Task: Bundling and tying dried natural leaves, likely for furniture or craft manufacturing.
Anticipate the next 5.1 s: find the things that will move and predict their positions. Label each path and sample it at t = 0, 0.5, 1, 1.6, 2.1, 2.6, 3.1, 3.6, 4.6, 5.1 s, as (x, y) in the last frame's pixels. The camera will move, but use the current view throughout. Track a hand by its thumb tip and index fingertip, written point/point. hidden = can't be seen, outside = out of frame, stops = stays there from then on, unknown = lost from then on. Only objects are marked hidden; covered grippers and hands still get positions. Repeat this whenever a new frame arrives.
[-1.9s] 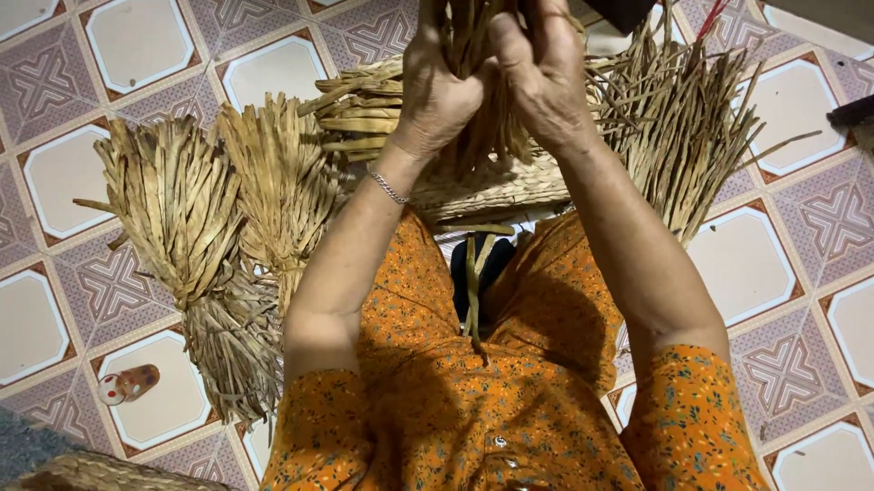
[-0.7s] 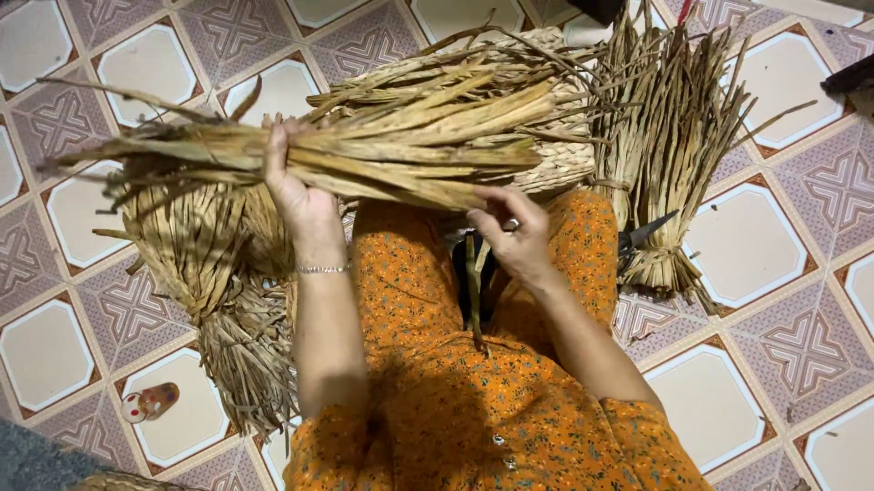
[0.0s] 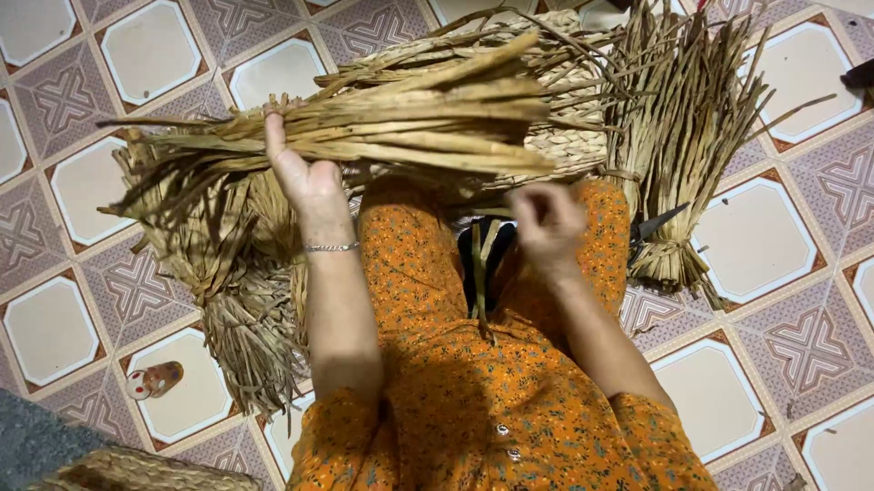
untied bundle of dried leaves: (317, 134) (324, 137) (337, 139) (335, 139) (291, 144) (252, 200) (237, 224) (317, 179) (203, 89) (221, 141)
left hand: (268, 116)/(277, 105) (277, 121)/(289, 109) (304, 116)/(313, 107) (297, 115)/(307, 107) (273, 136)/(268, 130) (231, 217)/(222, 200) (224, 239)/(224, 234) (343, 171)/(336, 168) (194, 52)/(189, 26) (252, 108)/(241, 107)
right hand: (517, 189)/(526, 184) (484, 185)/(489, 191) (504, 187)/(508, 186) (490, 180)/(499, 180) (531, 195)/(531, 188) (563, 206)/(559, 206) (537, 220)/(540, 214) (387, 232)/(391, 210) (653, 103)/(651, 96) (456, 219)/(468, 217)

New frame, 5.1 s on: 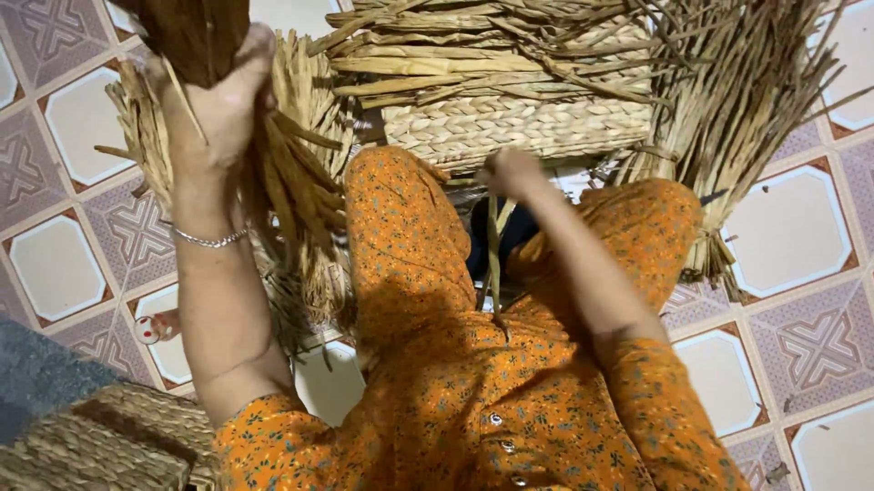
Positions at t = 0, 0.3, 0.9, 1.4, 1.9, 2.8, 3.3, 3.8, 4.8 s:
untied bundle of dried leaves: (229, 75) (234, 123) (230, 138) (283, 121) (331, 93) (249, 74) (211, 77) (190, 96) (206, 76)
small bunch of dried leaf strips: (493, 245) (493, 245) (491, 221) (546, 118) (440, 119) (240, 131) hidden hidden hidden
single dried leaf strip: hidden hidden hidden (501, 236) (501, 236) (501, 236) (501, 236) (504, 231) (528, 76)
left hand: (264, 37)/(251, 35) (257, 73)/(252, 89) (249, 100)/(233, 95) (315, 108)/(310, 93) (373, 84)/(382, 100) (250, 33)/(253, 30) (232, 46)/(226, 39) (169, 43)/(169, 52) (223, 40)/(226, 44)
right hand: (480, 177)/(493, 176) (480, 220)/(479, 200) (495, 234)/(487, 225) (527, 117)/(547, 68) (458, 83)/outside (336, 103)/(312, 21) (332, 116)/(303, 74) (514, 236)/(507, 225) (526, 64)/(512, 63)

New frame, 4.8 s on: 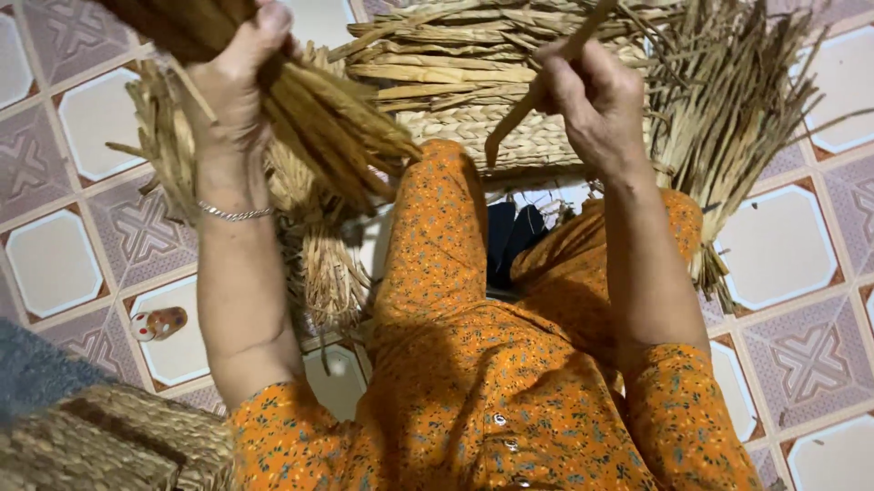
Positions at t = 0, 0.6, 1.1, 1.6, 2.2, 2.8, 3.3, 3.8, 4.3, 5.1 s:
untied bundle of dried leaves: (253, 48) (298, 47) (307, 24) (369, 51) (503, 209) (522, 225) (508, 228) (503, 222) (495, 222) (505, 86)
single dried leaf strip: (560, 65) (366, 86) hidden hidden hidden hidden hidden hidden hidden hidden
left hand: (274, 14)/(274, 21) (347, 20)/outside outside outside (450, 220)/(506, 148) (482, 205)/(533, 185) (464, 213)/(516, 195) (454, 211)/(506, 185) (449, 223)/(497, 187) (478, 59)/(523, 35)
right hand: (552, 62)/(539, 60) (363, 55)/(353, 12) (381, 167)/outside (347, 158)/(349, 93) (617, 198)/(581, 132) (709, 221)/(713, 201) (840, 298)/(844, 289) (791, 327)/(787, 325) (662, 274)/(658, 265) (618, 264)/(612, 263)

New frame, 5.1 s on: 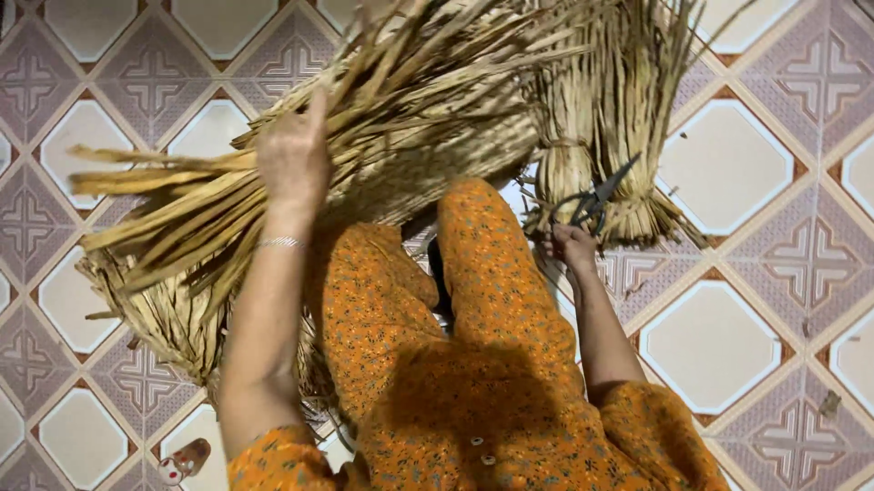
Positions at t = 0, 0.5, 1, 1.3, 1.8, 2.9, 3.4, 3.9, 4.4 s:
untied bundle of dried leaves: (321, 143) (412, 143) (415, 147) (397, 151) (397, 151) (384, 141) (388, 134) (394, 146) (402, 139)
large black scissors: (597, 199) (597, 199) (597, 199) (597, 199) (597, 199) (597, 193) (623, 202) (504, 184) (557, 196)
left hand: (302, 126)/(325, 90) (405, 147)/(422, 114) (451, 176)/(438, 105) (431, 184)/(412, 108) (258, 238)/(247, 229) (391, 135)/(392, 131) (411, 118)/(412, 123) (445, 133)/(446, 142) (453, 121)/(444, 94)
right hand: (557, 228)/(552, 228) (554, 228)/(550, 228) (545, 230)/(543, 230) (548, 222)/(546, 223) (743, 165)/(743, 156) (567, 219)/(589, 212) (608, 208)/(617, 201) (508, 202)/(506, 184) (550, 208)/(549, 200)

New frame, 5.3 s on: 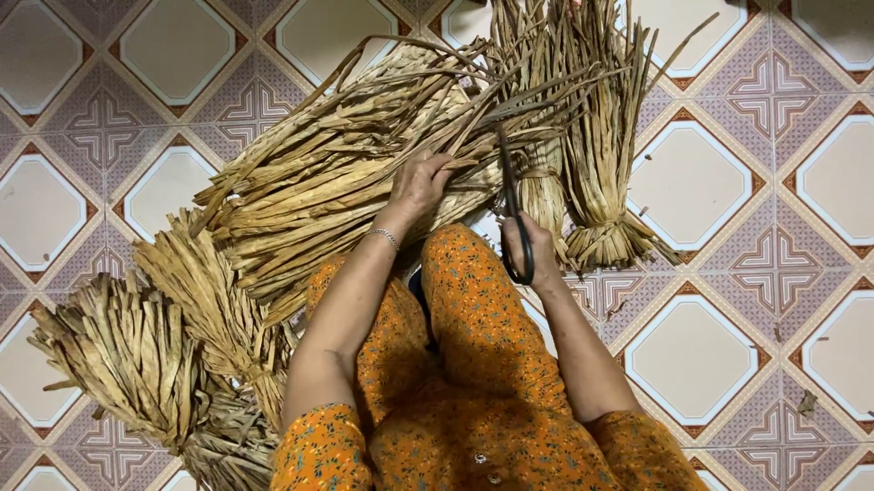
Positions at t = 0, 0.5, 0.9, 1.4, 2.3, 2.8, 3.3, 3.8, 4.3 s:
large black scissors: (512, 211) (543, 215) (536, 191) (541, 191) (524, 191) (547, 203) (562, 176) (544, 218) (512, 226)
left hand: (451, 174)/(454, 161) (444, 161)/(440, 143) (438, 167)/(445, 148) (436, 165)/(441, 149) (443, 166)/(444, 150) (439, 161)/(438, 149) (435, 161)/(433, 149) (457, 176)/(436, 144) (454, 172)/(443, 154)
right hand: (510, 224)/(507, 216) (540, 228)/(546, 209) (529, 205)/(535, 182) (535, 201)/(526, 205) (519, 199)/(520, 186) (536, 211)/(534, 198) (556, 186)/(543, 187) (543, 228)/(540, 218) (527, 231)/(507, 248)

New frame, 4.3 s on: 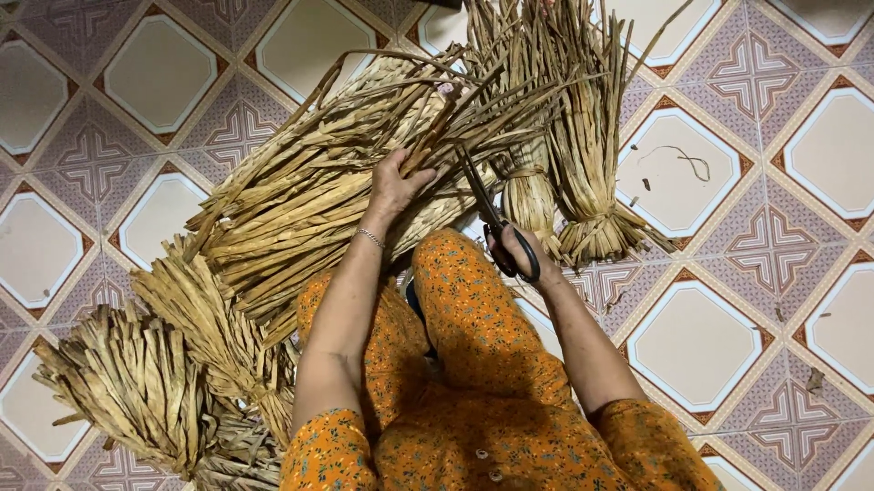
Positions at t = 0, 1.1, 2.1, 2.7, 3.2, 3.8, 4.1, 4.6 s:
large black scissors: (493, 222) (489, 193) (570, 170) (538, 212) (536, 216) (535, 195) (541, 176) (508, 197)
left hand: (432, 174)/(420, 157) (433, 177)/(413, 149) (419, 179)/(412, 158) (433, 184)/(425, 163) (414, 176)/(397, 149) (413, 166)/(408, 157) (414, 170)/(409, 160) (419, 170)/(413, 156)
right hand: (508, 226)/(492, 245) (491, 200)/(480, 204) (584, 173)/(550, 187) (541, 217)/(528, 220) (540, 230)/(536, 204) (540, 209)/(534, 179) (540, 188)/(525, 184) (498, 212)/(510, 179)

